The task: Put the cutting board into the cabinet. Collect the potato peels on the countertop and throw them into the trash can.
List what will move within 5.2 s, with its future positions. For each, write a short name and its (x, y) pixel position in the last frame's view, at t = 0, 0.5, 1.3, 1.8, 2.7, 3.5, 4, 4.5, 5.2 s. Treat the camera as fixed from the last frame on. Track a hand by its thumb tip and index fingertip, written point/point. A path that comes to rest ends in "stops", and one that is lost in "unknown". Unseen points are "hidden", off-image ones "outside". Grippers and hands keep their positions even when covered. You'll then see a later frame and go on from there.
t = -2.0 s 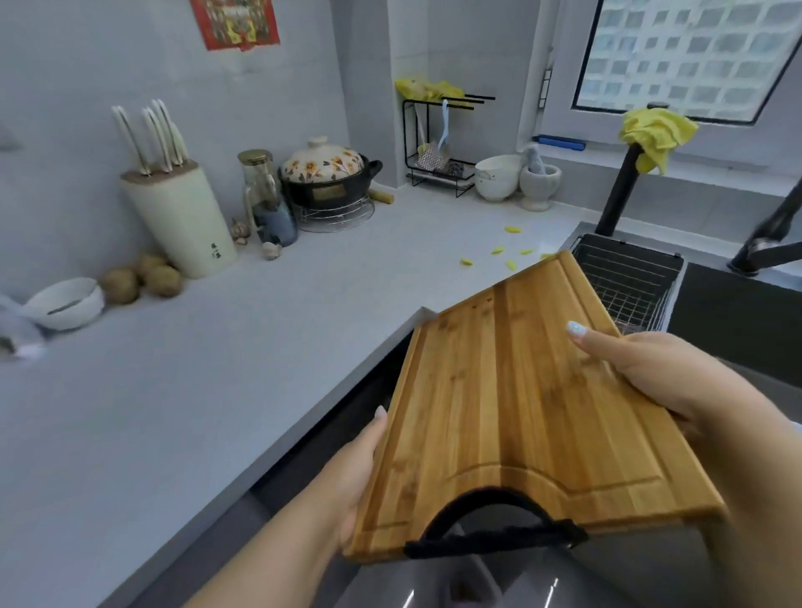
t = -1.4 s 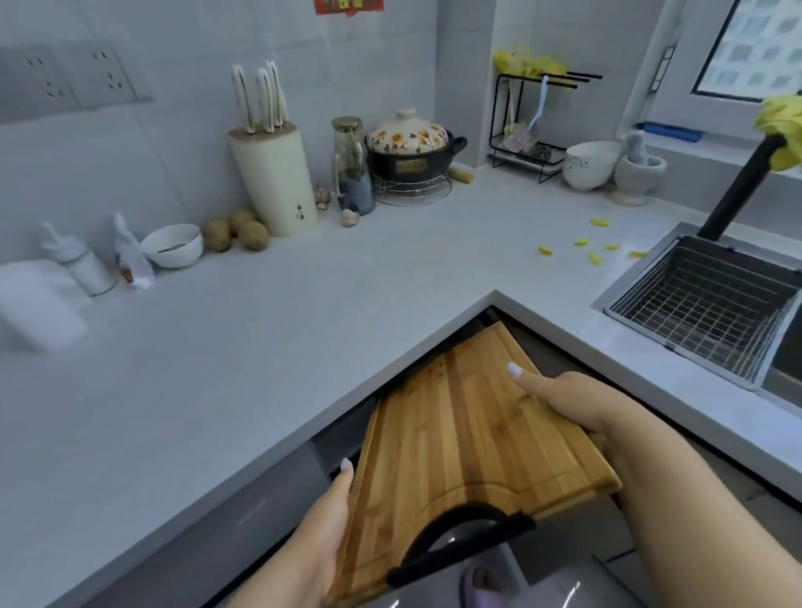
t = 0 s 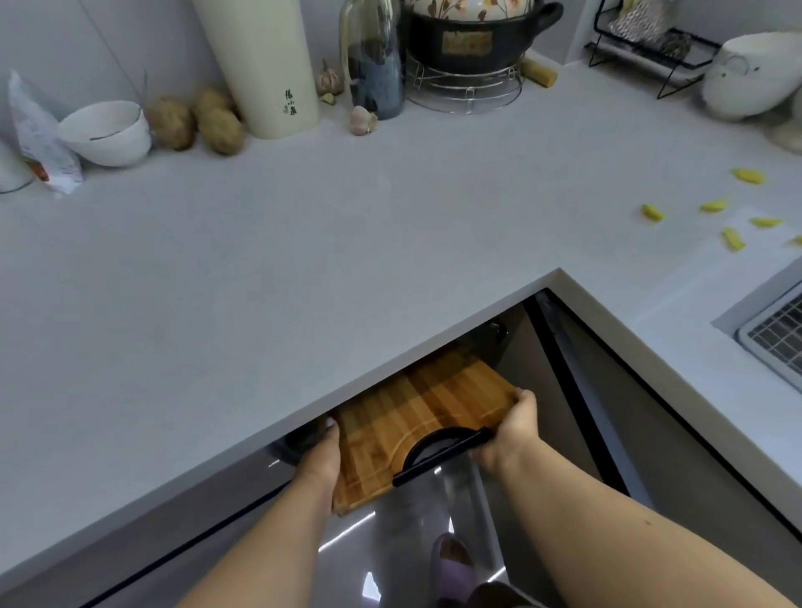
bamboo cutting board with black handle: (411, 420) (393, 410) (384, 377) (404, 378) hidden hidden hidden hidden hidden
gray cabinet door: (564, 420) (564, 420) (564, 420) (564, 420) (480, 479) (529, 336) hidden hidden hidden
yellow potato peel: (652, 212) (652, 212) (652, 212) (652, 212) (652, 212) (652, 212) (648, 210) (669, 190) hidden
left hand: (335, 419)/(340, 445) (345, 412)/(346, 436) (343, 395)/(343, 395) (411, 408)/(407, 415) (339, 378)/(350, 396) (607, 206)/(597, 238) (633, 176)/(631, 207) (680, 153)/(687, 179) (699, 161)/(721, 176)
right hand: (507, 382)/(479, 397) (475, 380)/(437, 403) (444, 355)/(418, 367) (478, 363)/(447, 393) (496, 446)/(474, 480) (702, 221)/(672, 257) (664, 212)/(647, 206) (707, 200)/(711, 194) (776, 219)/(761, 222)

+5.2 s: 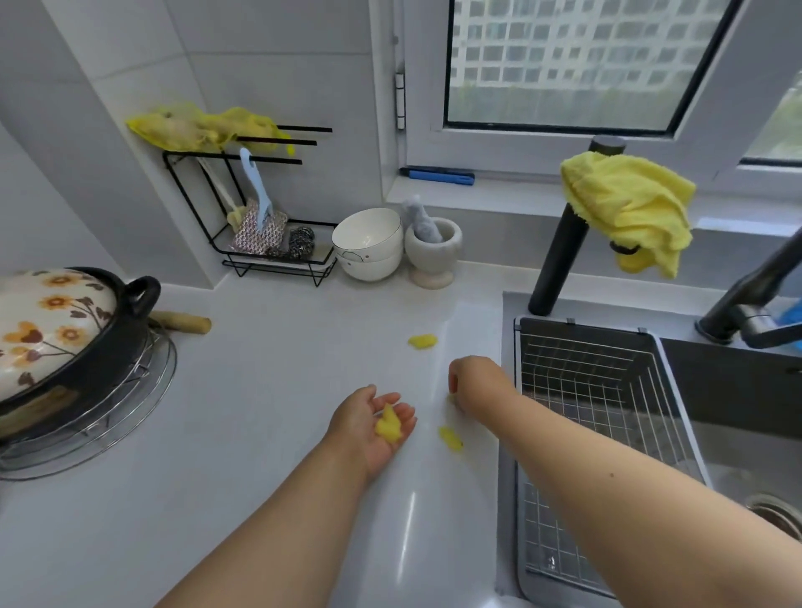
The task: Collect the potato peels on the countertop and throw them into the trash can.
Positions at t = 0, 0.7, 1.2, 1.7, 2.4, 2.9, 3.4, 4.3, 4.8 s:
yellow potato peel: (493, 390) (493, 390) (493, 390) (411, 409) hidden hidden hidden hidden hidden
yellow potato peel: (450, 438) (450, 438) (450, 438) (450, 438) (413, 375) (387, 404) (386, 411) (610, 411) outside
left hand: (379, 388)/(403, 399) (362, 383)/(391, 392) (387, 374)/(416, 379) (400, 388)/(431, 394) (400, 393)/(432, 404) (435, 411)/(458, 420) (339, 412)/(373, 421) (583, 404)/(603, 411) outside
right hand: (464, 391)/(457, 388) (429, 365)/(419, 360) (454, 350)/(459, 344) (406, 392)/(413, 393) (430, 366)/(431, 375) (461, 396)/(467, 396) (398, 401)/(395, 401) (618, 393)/(622, 404) outside

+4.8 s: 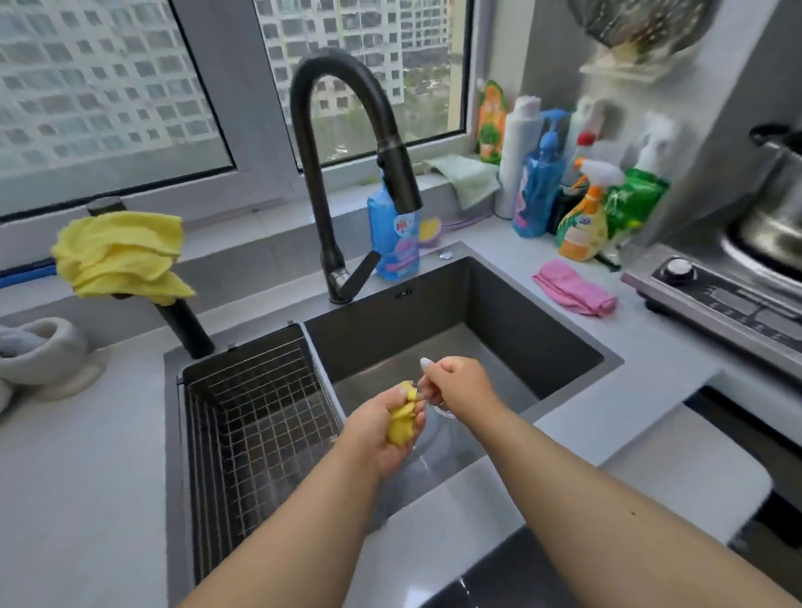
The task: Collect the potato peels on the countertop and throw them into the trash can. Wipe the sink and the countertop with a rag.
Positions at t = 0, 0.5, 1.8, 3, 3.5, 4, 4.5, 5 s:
yellow potato peel: (409, 391) (571, 405) (684, 463) hidden hidden hidden hidden hidden
white trash can lid: (695, 474) (695, 474) (709, 537) (651, 487) (637, 501) (637, 501) hidden hidden
pink rag: (575, 288) (575, 288) (575, 288) (575, 288) (575, 288) (572, 286) (556, 288) (565, 295)
left hand: (410, 395)/(421, 390) (558, 402)/(572, 405) (655, 453)/(678, 466) (610, 376)/(633, 401) (533, 340)/(558, 353) (468, 307)/(486, 320) (446, 314)/(462, 328) (469, 304)/(485, 317)
right hand: (425, 360)/(423, 388) (617, 386)/(603, 404) outside/(791, 590) (757, 462)/(736, 467) (659, 334)/(641, 348) (567, 291)/(566, 308) (568, 283)/(573, 278) (572, 254)/(568, 262)

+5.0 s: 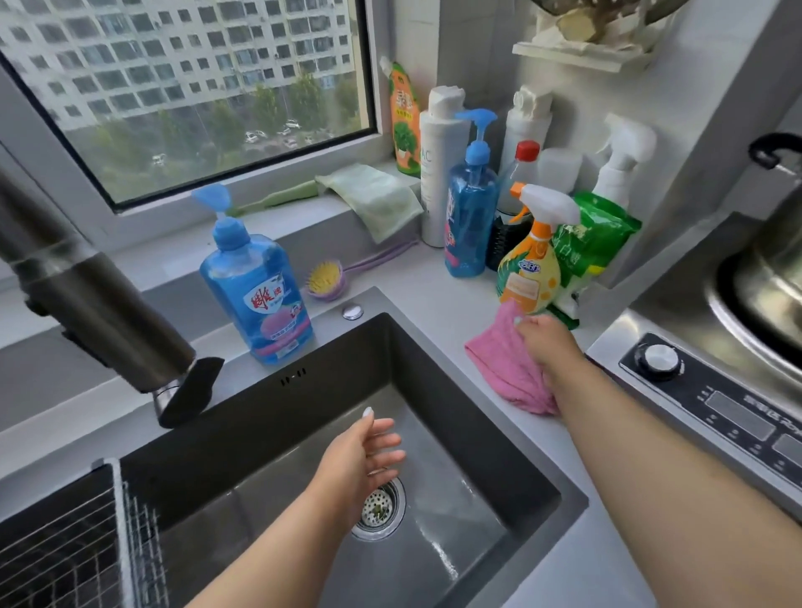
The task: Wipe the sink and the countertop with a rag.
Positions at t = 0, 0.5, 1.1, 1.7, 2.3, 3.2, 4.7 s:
pink rag: (511, 361) (485, 340) (405, 288) (360, 318) (275, 361) (432, 313) (566, 575)
blue dish soap pump bottle: (258, 296) (258, 296) (258, 296) (247, 291) (208, 262) (268, 298) (268, 298)
left hand: (371, 413)/(396, 427) (360, 388)/(386, 399) (287, 313)/(253, 286) (248, 284)/(199, 252) (219, 255)/(148, 226) (277, 327)/(238, 303) outside
right hand: (515, 317)/(510, 330) (447, 351)/(454, 328) (368, 313)/(378, 278) (324, 331)/(336, 309) (249, 410)/(238, 372) (394, 338)/(394, 318) outside/(514, 532)

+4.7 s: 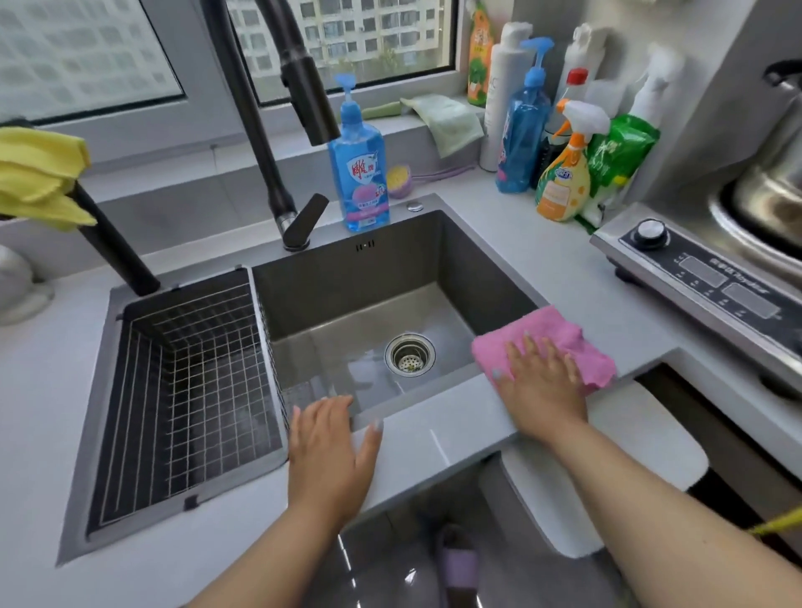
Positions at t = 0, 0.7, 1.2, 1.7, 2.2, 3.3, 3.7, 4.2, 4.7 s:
pink rag: (543, 351) (508, 365) (542, 353) (352, 452) outside (51, 389) outside outside outside
left hand: (374, 420)/(353, 399) (366, 419)/(345, 403) (345, 428)/(321, 406) (156, 513)/(160, 484) outside outside outside outside outside
right hand: (500, 362)/(512, 334) (485, 392)/(475, 347) (507, 379)/(507, 331) (269, 517)/(330, 474) outside/(4, 604) outside/(20, 379) outside outside outside

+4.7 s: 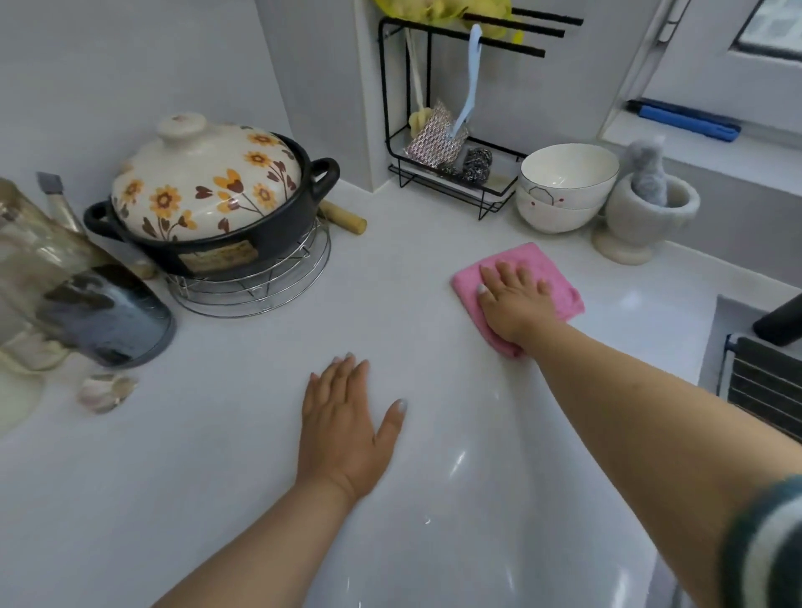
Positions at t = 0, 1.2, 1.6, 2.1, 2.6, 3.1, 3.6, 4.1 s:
pink rag: (516, 295) (433, 488) (579, 453) (596, 555) (663, 355) (676, 307) (620, 443) (797, 510)
left hand: (396, 398)/(362, 359) (282, 421)/(296, 407) (290, 438)/(312, 425) (458, 408)/(466, 405) (575, 395)/(545, 348) (581, 394)/(545, 351) (551, 362)/(538, 351) (757, 427)/(740, 472)
right hand: (481, 286)/(486, 262) (407, 543)/(379, 462) (515, 448)/(531, 397) outside/(534, 495) (612, 357)/(625, 313) (623, 306)/(640, 274) (578, 446)/(567, 401) outside

